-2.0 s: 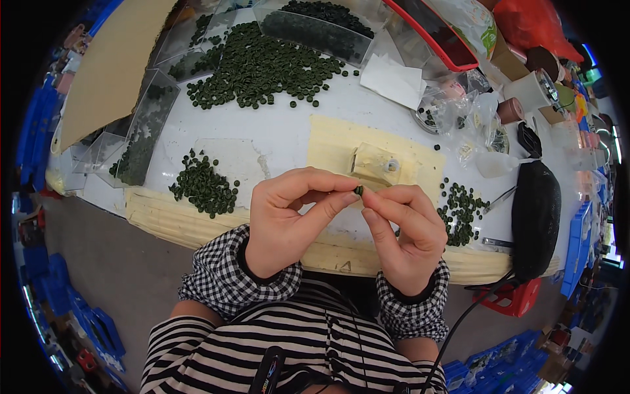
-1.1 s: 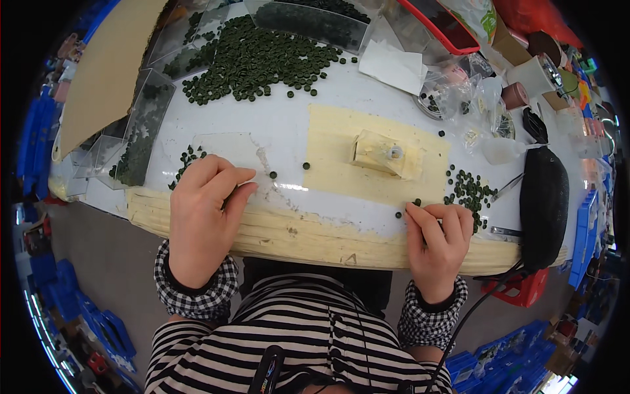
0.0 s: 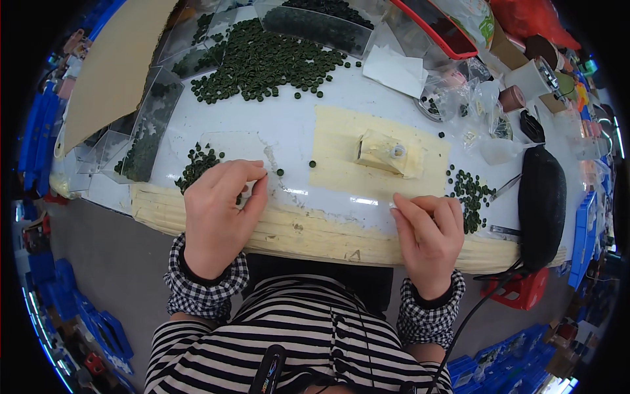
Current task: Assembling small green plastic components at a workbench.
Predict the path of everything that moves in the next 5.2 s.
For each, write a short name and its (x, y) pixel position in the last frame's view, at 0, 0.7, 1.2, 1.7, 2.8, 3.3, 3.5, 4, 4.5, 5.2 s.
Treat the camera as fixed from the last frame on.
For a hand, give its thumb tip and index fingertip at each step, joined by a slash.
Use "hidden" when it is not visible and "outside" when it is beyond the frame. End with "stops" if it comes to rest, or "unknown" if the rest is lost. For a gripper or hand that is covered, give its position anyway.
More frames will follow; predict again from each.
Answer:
needle glue applicator: (398, 150) (402, 152) (403, 179) (391, 178) (408, 149) stops
green plastic cap: hidden (353, 174) (359, 178) (362, 182) (359, 175) (358, 176) (361, 178) (359, 182) stops
green plastic insert: hidden (396, 207) (396, 207) (396, 207) hidden (401, 213) (403, 213) (387, 181) (373, 187) (367, 185)
left hand: (261, 184)/(262, 177) (338, 175)/(356, 163) (342, 173)/(363, 167) (346, 177)/(368, 174) (345, 178)/(360, 165) (346, 177)/(360, 167) (348, 178)/(362, 168) (347, 185)/(359, 172) (349, 192)/(358, 176) (354, 195)/(357, 177)
right hand: (403, 211)/(406, 198) (410, 160)/(418, 152) (420, 175)/(423, 163) (418, 168)/(410, 165) (400, 222)/(399, 210) (406, 218)/(412, 208) (408, 219)/(414, 211) (386, 191)/(394, 178) (373, 196)/(377, 180) (371, 194)/(373, 184)

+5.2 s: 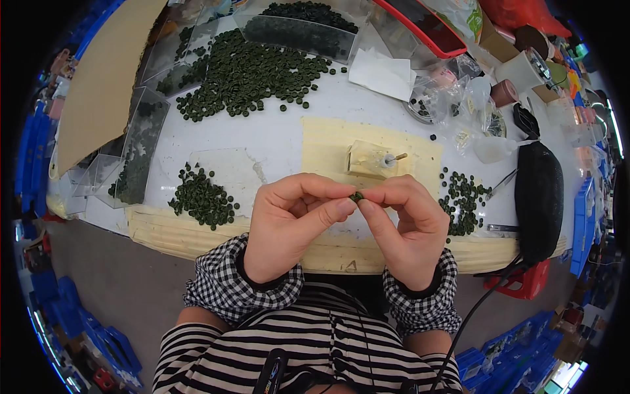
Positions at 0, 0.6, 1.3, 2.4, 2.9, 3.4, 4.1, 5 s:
left hand: (345, 209)/(348, 190) (334, 199)/(351, 186) (341, 204)/(345, 181) stops
right hand: (363, 206)/(365, 196) (369, 207)/(362, 190) (366, 214)/(358, 188) (363, 219)/(355, 193) (365, 219)/(359, 193) (363, 219)/(356, 195) stops

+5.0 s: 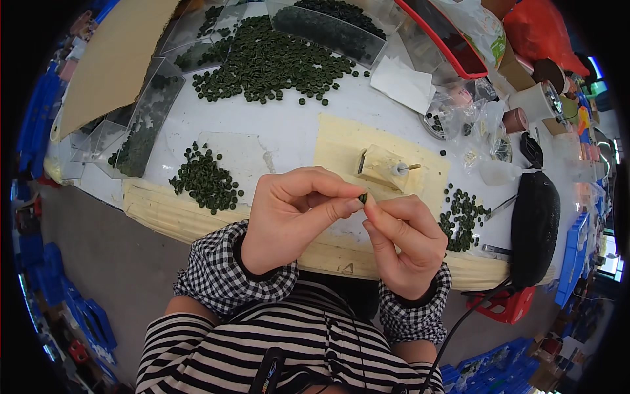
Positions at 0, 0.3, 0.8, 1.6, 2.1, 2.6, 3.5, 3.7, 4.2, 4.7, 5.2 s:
needle glue applicator: (412, 166) (412, 166) (412, 166) (412, 166) (412, 166) (412, 166) (412, 166) (412, 166) (407, 167) (392, 203) (384, 199)
assembled green plastic button: hidden hidden hidden hidden (278, 176) (298, 151) stops
green plastic cap: (362, 198) (362, 198) (364, 196) (311, 189) (298, 175) stops
green plastic insert: (365, 198) (365, 198) (367, 196) (311, 189) (298, 175) stops
left hand: (350, 206)/(358, 194) (349, 207)/(360, 190) (348, 205)/(362, 189) (301, 190)/(307, 180) (269, 189)/(275, 171) (234, 194)/(235, 175) (284, 215)/(291, 207) (306, 224)/(306, 217) (341, 195)/(363, 191) (346, 196)/(367, 187) (347, 197)/(368, 187)
right hand: (365, 223)/(365, 198) (366, 220)/(364, 198) (369, 218)/(370, 194) (388, 206)/(393, 185) (416, 224)/(424, 205) (404, 235)/(409, 218) (404, 238)/(409, 223) (422, 218)/(428, 206) (414, 172)/(421, 165) (409, 195)/(409, 189) (407, 190)/(403, 185)

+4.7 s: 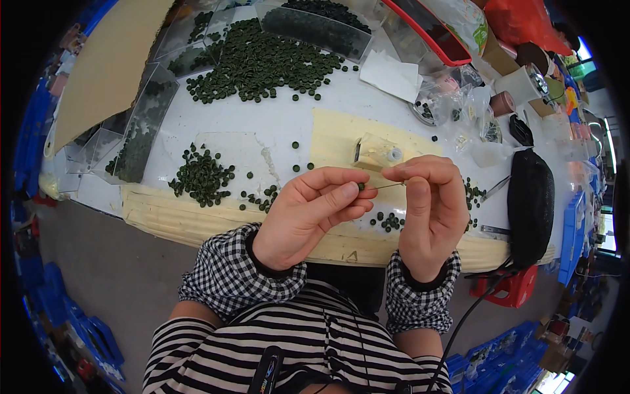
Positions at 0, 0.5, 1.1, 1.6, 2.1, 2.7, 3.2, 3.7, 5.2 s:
needle glue applicator: (391, 185) (383, 183) (406, 150) stops
green plastic cap: (360, 186) (362, 185) (354, 182) (358, 187) (363, 194) (362, 192) (365, 195) (366, 200) (367, 200)
green plastic insert: (373, 222) (373, 222) (373, 222) (377, 212) (370, 192) (366, 192) (369, 195) (370, 199) (370, 200)
left hand: (345, 185)/(364, 175) (346, 185)/(366, 174) (338, 186)/(356, 172) (346, 192)/(357, 174) (350, 202)/(359, 184) (352, 203)/(360, 183) (355, 204)/(364, 188) (355, 209)/(364, 194) (353, 211)/(363, 194)
right hand: (407, 177)/(406, 171) (404, 172)/(399, 169) (411, 172)/(420, 164) (385, 221)/(390, 213) (372, 202)/(378, 192) (369, 209)/(373, 195) (369, 215)/(374, 196) (365, 220)/(371, 201) (366, 219)/(371, 201)

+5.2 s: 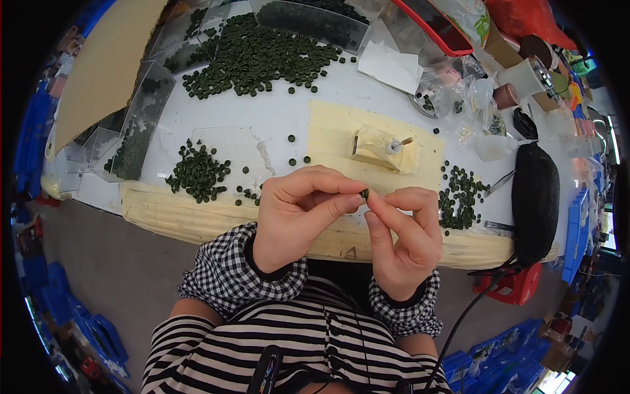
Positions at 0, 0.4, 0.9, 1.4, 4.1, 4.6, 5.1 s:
green plastic cap: (364, 194) (364, 191) (363, 192) (364, 196) (306, 152) stops
green plastic insert: (367, 194) (367, 191) (366, 192) (367, 196) (306, 152) stops
right hand: (364, 213)/(368, 195) (365, 213)/(370, 192) (365, 213)/(370, 193) (365, 214)/(369, 195) (424, 200)/(429, 183) (424, 201)/(428, 184) (414, 205)/(419, 194)

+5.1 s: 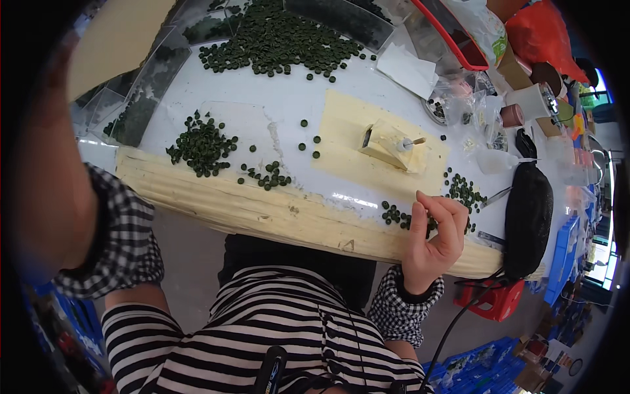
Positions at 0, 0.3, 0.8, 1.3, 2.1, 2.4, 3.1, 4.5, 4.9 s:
needle glue applicator: (417, 142) (417, 142) (417, 142) (439, 150) (400, 173) (398, 172) (425, 150) (414, 151) (414, 151)
green plastic cap: hidden hidden hidden (352, 165) (367, 171) (370, 173) (364, 168) (374, 186) (374, 182)
right hand: (415, 205)/(421, 194) (404, 204)/(410, 196) (426, 165)/(436, 148) (449, 156)/(460, 150) (421, 167)/(416, 160) (419, 166)/(414, 159) (441, 151)/(444, 152) (384, 187)/(390, 180) (379, 186)/(386, 179)

